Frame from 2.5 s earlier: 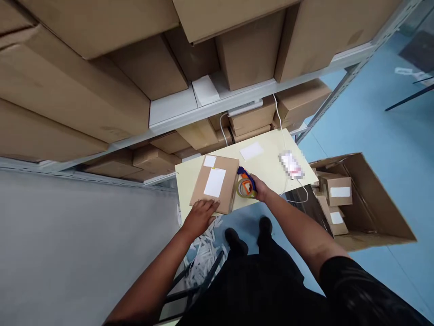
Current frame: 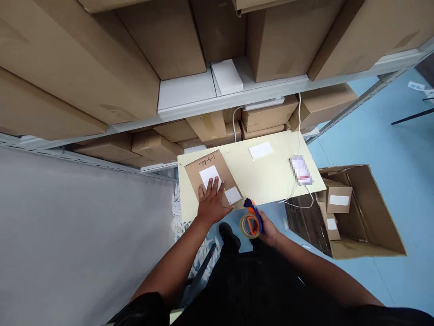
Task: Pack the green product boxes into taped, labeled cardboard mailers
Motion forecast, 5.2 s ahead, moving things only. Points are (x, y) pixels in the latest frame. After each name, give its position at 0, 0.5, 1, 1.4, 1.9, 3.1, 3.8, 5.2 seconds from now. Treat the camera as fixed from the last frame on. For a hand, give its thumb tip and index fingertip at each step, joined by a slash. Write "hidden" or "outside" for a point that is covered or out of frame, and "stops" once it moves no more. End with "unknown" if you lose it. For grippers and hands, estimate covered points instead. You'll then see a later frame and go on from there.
brown cardboard mailer box: (213, 180) (211, 187) (212, 186) (209, 186) (210, 187) (196, 191) (211, 194) (214, 180)
orange and blue tape dispenser: (252, 219) (245, 177) (246, 201) (247, 223) (266, 181) (176, 91) (177, 82) (177, 82)
left hand: (233, 206)/(224, 182) (228, 204)/(227, 184) (232, 200)/(229, 180) (232, 200)/(228, 180) (231, 200)/(228, 180) (186, 204)/(187, 192) (184, 212)/(188, 197) (257, 158)/(256, 156)
right hand: (256, 207)/(247, 211) (247, 168)/(244, 173) unknown

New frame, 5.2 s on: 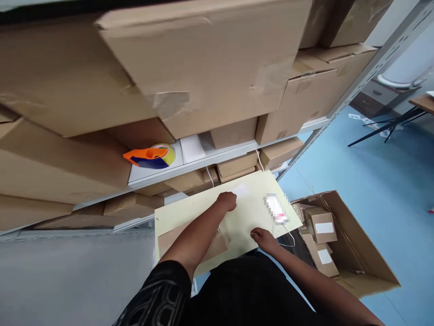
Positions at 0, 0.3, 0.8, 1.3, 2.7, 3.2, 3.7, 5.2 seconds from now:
white shipping label: (239, 191) (239, 192) (239, 193) (239, 194) hidden (261, 205) (248, 204) (196, 246)
left hand: (234, 206)/(234, 204) (237, 202)/(237, 197) (240, 198)/(238, 194) (233, 200)/(235, 199) (244, 198)/(247, 191) (243, 200)/(247, 191) (229, 193)/(233, 200) outside
right hand: (251, 234)/(250, 237) (259, 229)/(257, 232) (261, 224)/(260, 228) (256, 224)/(255, 229) unknown

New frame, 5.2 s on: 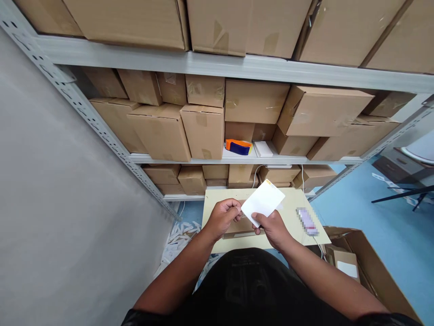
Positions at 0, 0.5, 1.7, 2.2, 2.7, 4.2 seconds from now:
white shipping label: (262, 203) (256, 210) (232, 214) (235, 213) (243, 210) (244, 213)
white label backing paper: hidden (251, 210) (188, 235) hidden hidden hidden
left hand: (242, 209)/(241, 212) (247, 209)/(246, 212) (181, 243)/(179, 249) (191, 230)/(193, 231) (241, 218)/(240, 222) (237, 216)/(239, 206)
right hand: (252, 213)/(249, 212) (258, 209)/(262, 208) (245, 205)/(244, 210) (243, 204)/(243, 209) (248, 208)/(249, 210) (254, 216)/(251, 207)

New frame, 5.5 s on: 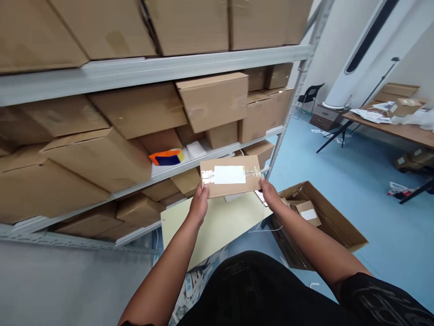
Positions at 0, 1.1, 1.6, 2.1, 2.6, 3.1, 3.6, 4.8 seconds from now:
brown cardboard mailer box: (231, 176) (315, 217) stops
white shipping label: (230, 175) (309, 222) stops
left hand: (205, 185)/(206, 179) (282, 169)/(284, 173) (238, 189)/(239, 193) (218, 272)/(218, 268) outside unknown

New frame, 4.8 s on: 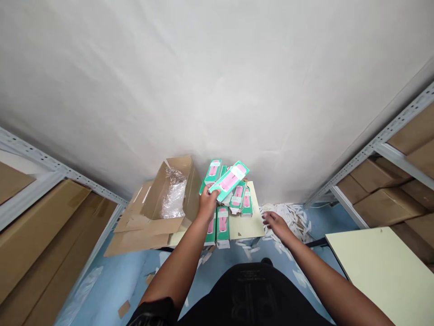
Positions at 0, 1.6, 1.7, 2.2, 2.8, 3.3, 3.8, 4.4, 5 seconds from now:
green product box: (229, 181) (409, 286) (408, 284) (408, 295) (399, 286) (414, 291) (405, 289) (401, 291) (403, 295)
light blue bottle: hidden hidden hidden hidden hidden hidden hidden (426, 293) outside
left hand: (217, 189)/(216, 184) outside outside (431, 289)/outside outside outside outside (432, 276)/outside outside
right hand: (264, 213)/(262, 215) (418, 301)/(430, 290) (411, 290)/(425, 286) (414, 291)/outside (424, 299)/outside (425, 297)/outside unknown

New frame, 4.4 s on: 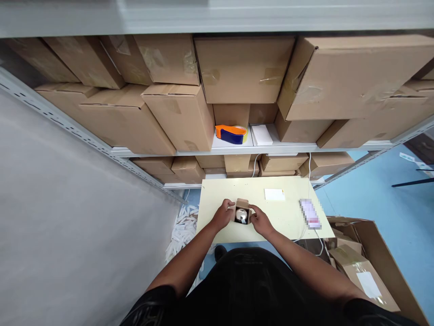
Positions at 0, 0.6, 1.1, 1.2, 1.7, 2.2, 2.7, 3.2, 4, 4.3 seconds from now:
light blue bottle: (241, 216) (245, 214) (243, 212) (242, 213) (243, 209) (241, 195) (253, 198) (263, 193) (250, 198) (234, 207)
left hand: (232, 210)/(235, 205) (246, 219)/(241, 210) (244, 213)/(241, 204) (241, 212)/(238, 205) (247, 215)/(241, 204) (233, 196)/(233, 188) (243, 184)/(241, 170) (273, 190)/(263, 180) (254, 199)/(248, 190) (241, 216)/(235, 200)
right hand: (252, 218)/(248, 206) (246, 223)/(245, 204) (244, 221)/(244, 204) (242, 221)/(241, 204) (243, 220)/(242, 204) (243, 223)/(244, 201) (266, 199)/(249, 206) (278, 214)/(265, 206) (269, 217)/(258, 210) (241, 232)/(241, 214)

